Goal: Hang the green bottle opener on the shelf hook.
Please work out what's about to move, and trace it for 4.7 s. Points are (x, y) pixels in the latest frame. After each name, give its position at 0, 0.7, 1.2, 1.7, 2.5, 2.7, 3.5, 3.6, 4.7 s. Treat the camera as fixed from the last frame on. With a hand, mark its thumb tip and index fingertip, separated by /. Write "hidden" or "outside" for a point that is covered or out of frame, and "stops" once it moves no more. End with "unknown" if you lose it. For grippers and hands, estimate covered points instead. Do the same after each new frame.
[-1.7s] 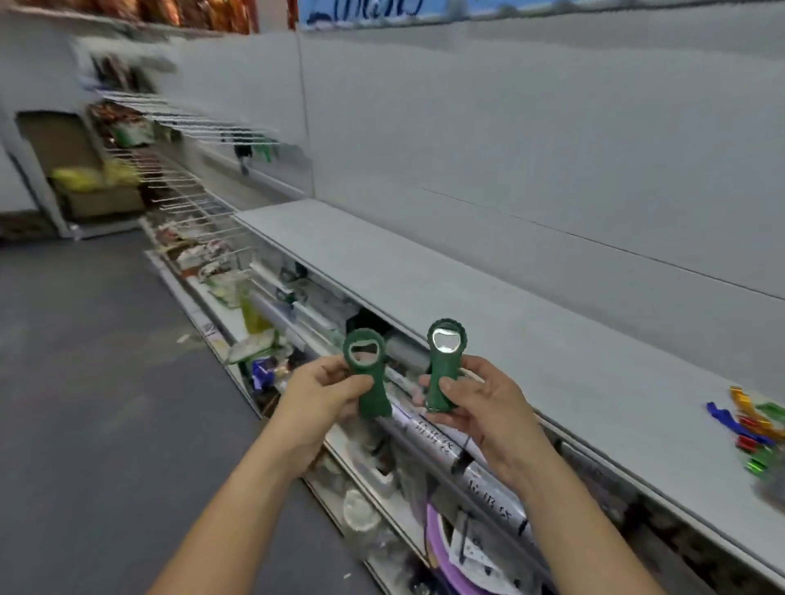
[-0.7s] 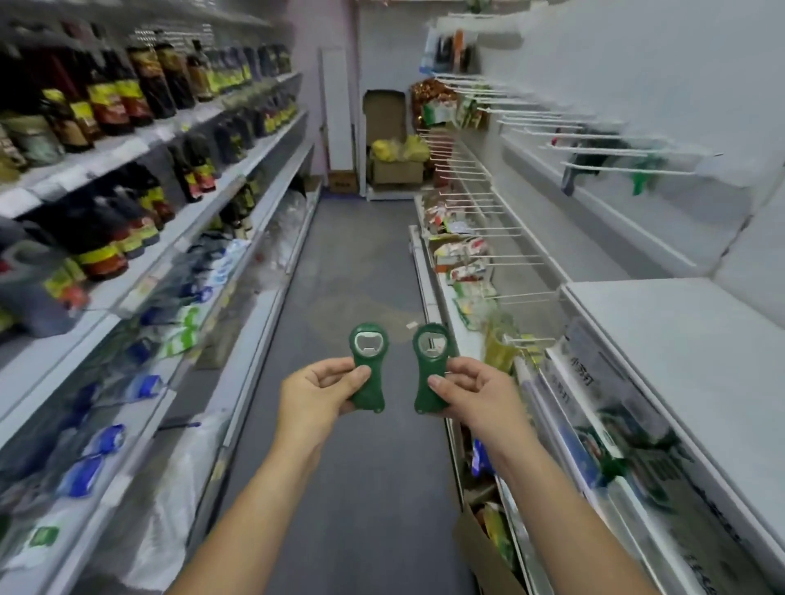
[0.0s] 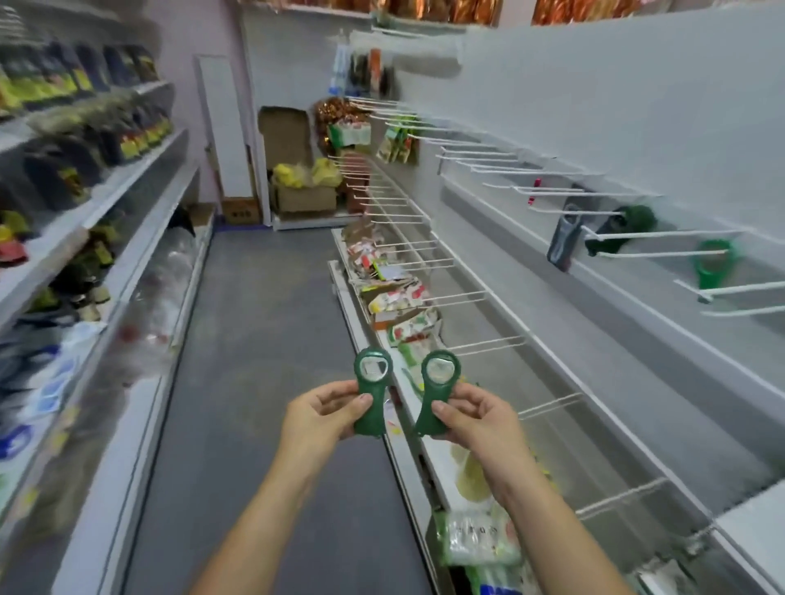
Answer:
dark green bottle opener: (437, 391) (499, 286) (509, 283) (505, 264) (490, 197) (490, 198) (566, 208) stops
dark green bottle opener: (372, 391) (466, 291) (498, 296) (487, 284) (492, 268) (487, 264) (480, 264) (481, 265) (492, 279)
left hand: (367, 402)/(363, 388) (459, 293)/(461, 286) (484, 292)/(492, 285) (475, 282)/(482, 274) (477, 262)/(486, 256) (474, 258)/(482, 251) (467, 259)/(475, 252) (468, 260)/(476, 253) (477, 273)/(487, 265)
right hand: (435, 409)/(437, 394) (498, 317)/(505, 313) (519, 324)/(526, 322) (513, 303)/(524, 301) (509, 240)/(518, 233) (510, 240)/(517, 235) (581, 240)/(580, 245) (586, 241)/(583, 245) (478, 275)/(488, 274)

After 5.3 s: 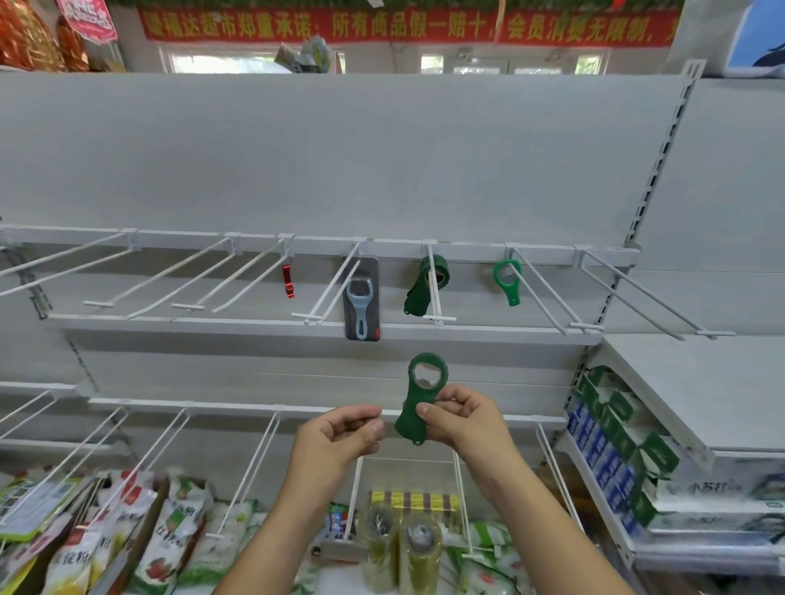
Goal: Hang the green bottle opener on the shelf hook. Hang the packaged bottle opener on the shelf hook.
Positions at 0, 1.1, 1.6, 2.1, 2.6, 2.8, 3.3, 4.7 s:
dark green bottle opener: (421, 397) (430, 341) (426, 304) (427, 291) (427, 291) (427, 291) hidden hidden
left hand: (379, 427)/(378, 411) (365, 428)/(365, 410) (346, 421)/(346, 404) (338, 417)/(336, 400) (501, 469)/(500, 443) (704, 578)/(700, 539) outside outside
right hand: (419, 412)/(420, 400) (428, 355)/(430, 347) (424, 316)/(427, 316) (421, 329)/(421, 337) (567, 487)/(571, 470) outside/(782, 578) outside outside

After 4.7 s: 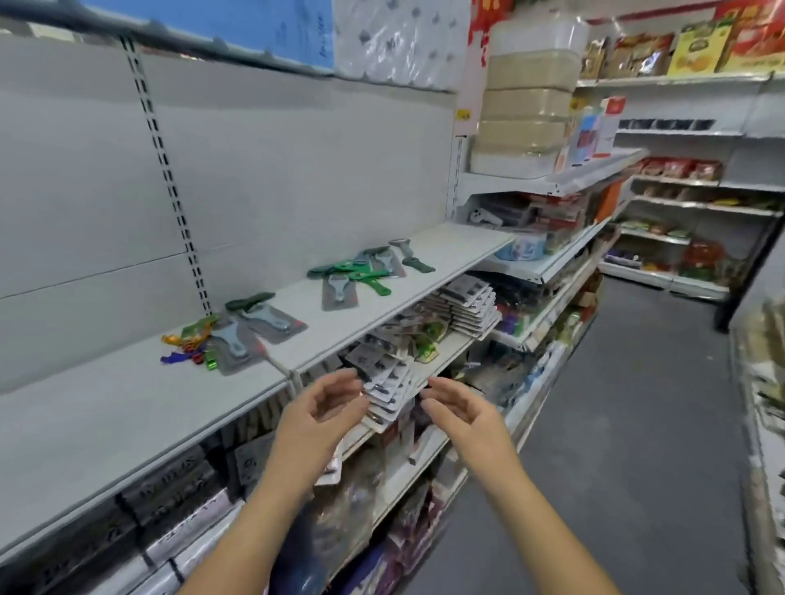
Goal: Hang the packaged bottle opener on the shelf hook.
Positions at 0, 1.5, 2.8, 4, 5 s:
packaged light blue bottle opener: (339, 291) (351, 286) (202, 356) hidden hidden
packaged light blue bottle opener: (271, 320) (289, 310) (134, 448) hidden hidden
left hand: (366, 403)/(359, 376) (308, 321)/(260, 300) (160, 463)/(133, 460) unknown
right hand: (424, 401)/(426, 380) (354, 295)/(340, 284) (212, 365)/(198, 343) unknown

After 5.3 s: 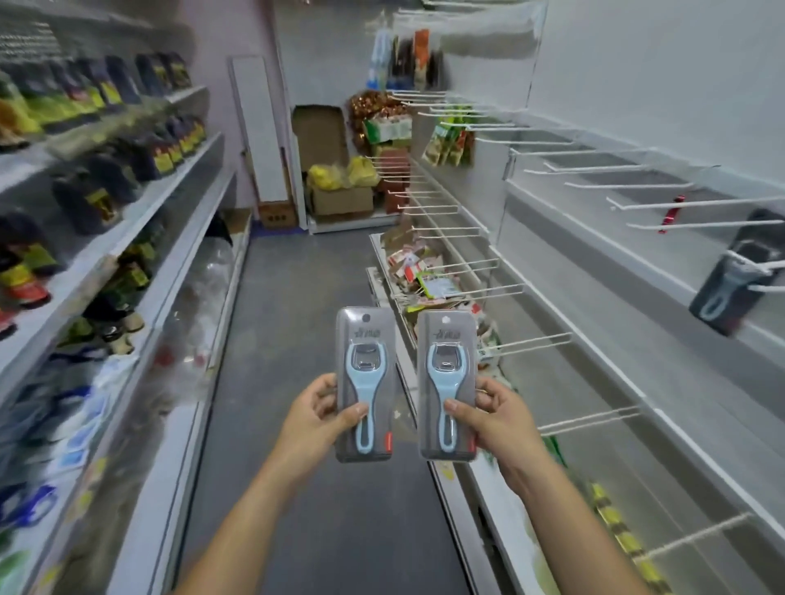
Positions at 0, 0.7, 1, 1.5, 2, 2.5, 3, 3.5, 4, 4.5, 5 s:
packaged light blue bottle opener: (448, 384) (547, 255) (590, 263) (525, 260) (499, 210) (519, 198) (538, 211) (632, 219) (661, 229) (567, 163) (567, 163)
packaged light blue bottle opener: (364, 384) (490, 256) (544, 262) (523, 276) (512, 271) (506, 260) (513, 255) (517, 250) (514, 253) (512, 267) (497, 266)
left hand: (364, 408)/(355, 383) (481, 288)/(483, 274) (535, 298)/(542, 282) (525, 319)/(539, 308) (518, 311)/(531, 299) (513, 302)/(524, 289) (517, 297)/(528, 284) (515, 293)/(531, 288) (512, 298)/(531, 292) (517, 320)/(537, 306) (505, 319)/(524, 302)
right hand: (446, 408)/(450, 383) (544, 322)/(556, 310) (591, 346)/(607, 342) (555, 359)/(577, 359) (548, 318)/(572, 309) (568, 291)/(588, 282) (583, 303)/(607, 295) (676, 284)/(675, 293) (685, 292)/(710, 319) (536, 302)/(557, 302) (511, 317)/(527, 319)

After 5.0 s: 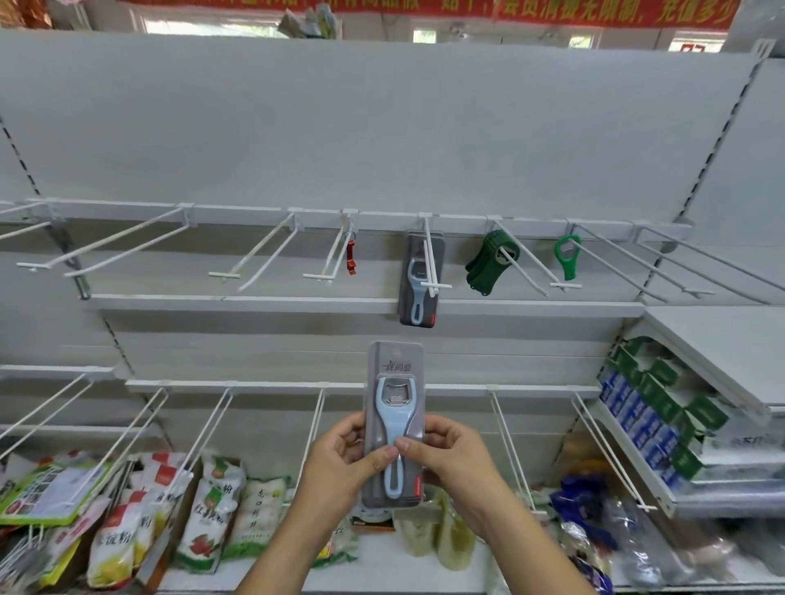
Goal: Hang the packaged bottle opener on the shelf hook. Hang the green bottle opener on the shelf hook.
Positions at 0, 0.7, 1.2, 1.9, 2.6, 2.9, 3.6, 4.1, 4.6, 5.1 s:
packaged light blue bottle opener: (395, 423) (434, 373) (426, 327) (426, 290) stops
left hand: (397, 456)/(386, 420) (370, 449)/(363, 414) (360, 452)/(354, 418) (332, 435)/(330, 406) (622, 496)/(626, 467) outside outside outside outside outside
right hand: (398, 447)/(400, 431) (436, 404)/(440, 381) (426, 346)/(429, 344) (424, 308)/(427, 324) (691, 508)/(694, 486) outside outside outside outside outside

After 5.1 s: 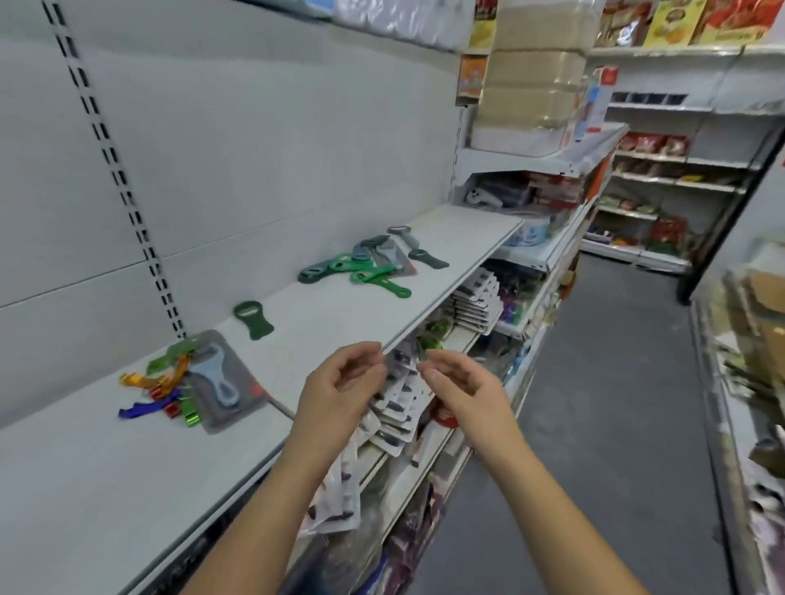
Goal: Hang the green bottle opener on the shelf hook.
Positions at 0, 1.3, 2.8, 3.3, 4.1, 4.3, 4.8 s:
long green bottle opener with yellow sticker: (388, 285) (383, 286) outside hidden hidden hidden hidden
short bright green bottle opener: (374, 272) (379, 263) (356, 553) hidden hidden hidden hidden
left hand: (383, 369)/(385, 348) (397, 281)/(374, 286) outside unknown
right hand: (427, 370)/(425, 355) (374, 271)/(368, 266) (373, 551)/(350, 551) unknown

